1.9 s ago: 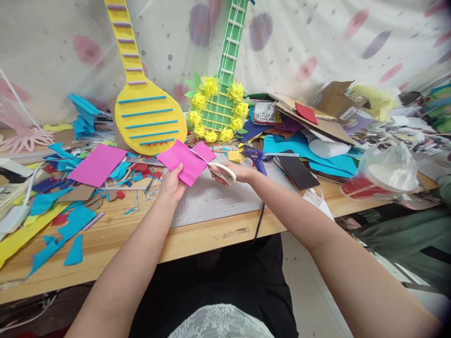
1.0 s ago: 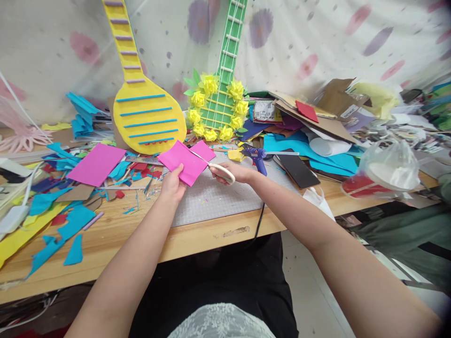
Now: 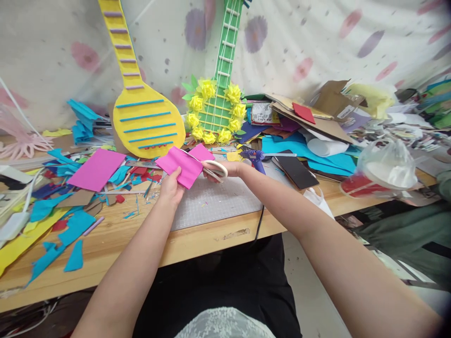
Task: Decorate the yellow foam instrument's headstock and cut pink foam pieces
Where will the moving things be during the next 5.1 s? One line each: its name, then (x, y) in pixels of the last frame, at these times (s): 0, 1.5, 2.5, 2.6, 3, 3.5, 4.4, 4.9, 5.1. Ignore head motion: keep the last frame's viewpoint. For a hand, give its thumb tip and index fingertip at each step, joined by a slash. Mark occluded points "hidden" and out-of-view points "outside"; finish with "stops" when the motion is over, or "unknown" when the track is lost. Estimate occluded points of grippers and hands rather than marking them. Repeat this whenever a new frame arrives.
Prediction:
folded pink foam piece: (180, 166) (181, 167) (186, 167) (187, 167) (189, 169) stops
left hand: (181, 167)/(179, 162) (182, 168)/(180, 163) (187, 168)/(187, 162) (188, 169)/(188, 164) (190, 170)/(189, 166) stops

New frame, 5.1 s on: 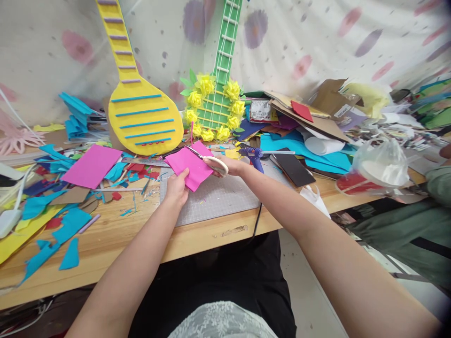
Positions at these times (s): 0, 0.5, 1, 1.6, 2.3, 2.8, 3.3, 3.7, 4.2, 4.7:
folded pink foam piece: (189, 169) (189, 169) (189, 169) (170, 156) (182, 164) (182, 168) (183, 170) (179, 168) (170, 165) (171, 165)
white-handled scissors: (208, 161) (208, 161) (207, 161) (219, 174) (226, 171) (233, 169) (233, 169) (224, 178) (225, 172) (219, 163)
left hand: (189, 169)/(188, 164) (189, 169)/(188, 164) (189, 169)/(189, 164) (172, 159)/(170, 154) (183, 165)/(184, 160) (173, 158)/(178, 159) (185, 165)/(185, 159) (180, 165)/(179, 160) (170, 161)/(169, 155) (171, 161)/(171, 155)
right hand: (201, 161)/(212, 172) (202, 161)/(212, 171) (200, 162)/(213, 172) (218, 178)/(223, 171) (187, 163)/(190, 161) (189, 169)/(196, 165) (190, 171)/(196, 167) (222, 172)/(220, 169) (230, 177)/(225, 171) (213, 168)/(215, 167)

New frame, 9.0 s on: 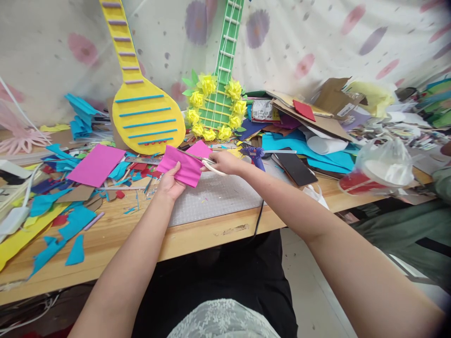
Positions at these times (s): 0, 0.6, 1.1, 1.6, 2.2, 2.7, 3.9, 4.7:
folded pink foam piece: (180, 166) (181, 166) (182, 168) (182, 168) (182, 168) (183, 168) (185, 168) (150, 155)
white-handled scissors: (206, 164) (209, 163) (205, 163) (200, 161) (200, 161) (199, 159) (200, 154) (217, 174)
left hand: (181, 163)/(182, 156) (181, 163)/(183, 156) (183, 164)/(184, 157) (184, 164)/(185, 158) (183, 164)/(186, 158) (184, 164)/(186, 157) (185, 165)/(186, 157) (157, 153)/(155, 145)
right hand: (198, 170)/(211, 167) (201, 169)/(212, 166) (200, 173)/(208, 168) (196, 170)/(206, 165) (196, 169)/(207, 164) (197, 169)/(207, 163) (196, 160)/(207, 159) (218, 171)/(218, 165)

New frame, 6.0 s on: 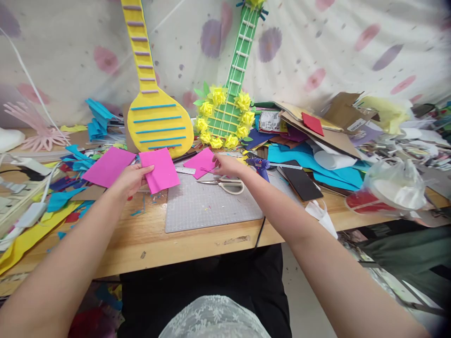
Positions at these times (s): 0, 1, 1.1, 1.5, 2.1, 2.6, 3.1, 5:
folded pink foam piece: (159, 170) (134, 154) (138, 160) (176, 176) (177, 175) (164, 176) (164, 172) (172, 177)
thin pink foam trimmings: (207, 170) (136, 193) stops
left hand: (156, 169)/(157, 164) (129, 153)/(129, 148) (135, 161)/(136, 154) (175, 173)/(177, 169) (176, 173)/(174, 170) (161, 173)/(162, 172) (162, 172)/(164, 169) (168, 175)/(164, 168)
right hand: (214, 174)/(212, 163) (143, 175)/(147, 173) (155, 171)/(157, 169) (189, 158)/(189, 158) (184, 169)/(189, 161) (211, 160)/(217, 149) (206, 163)/(211, 159) (214, 167)/(215, 162)

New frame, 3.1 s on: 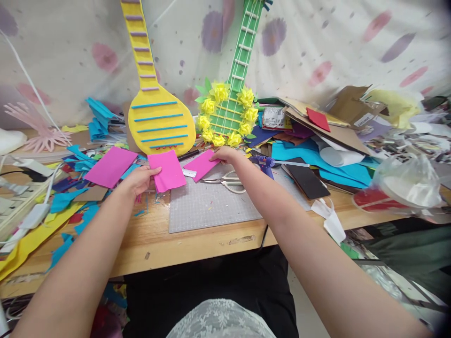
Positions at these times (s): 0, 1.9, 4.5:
folded pink foam piece: (166, 171) (175, 176) hidden
pink foam rectangle: (202, 164) (208, 163) (134, 167)
metal ruler: (188, 173) hidden (158, 164)
left hand: (165, 171)/(167, 168) (171, 174)/(166, 167) (140, 162)/(140, 152)
right hand: (209, 161)/(213, 157) (217, 166)/(218, 160) (154, 147)/(152, 153)

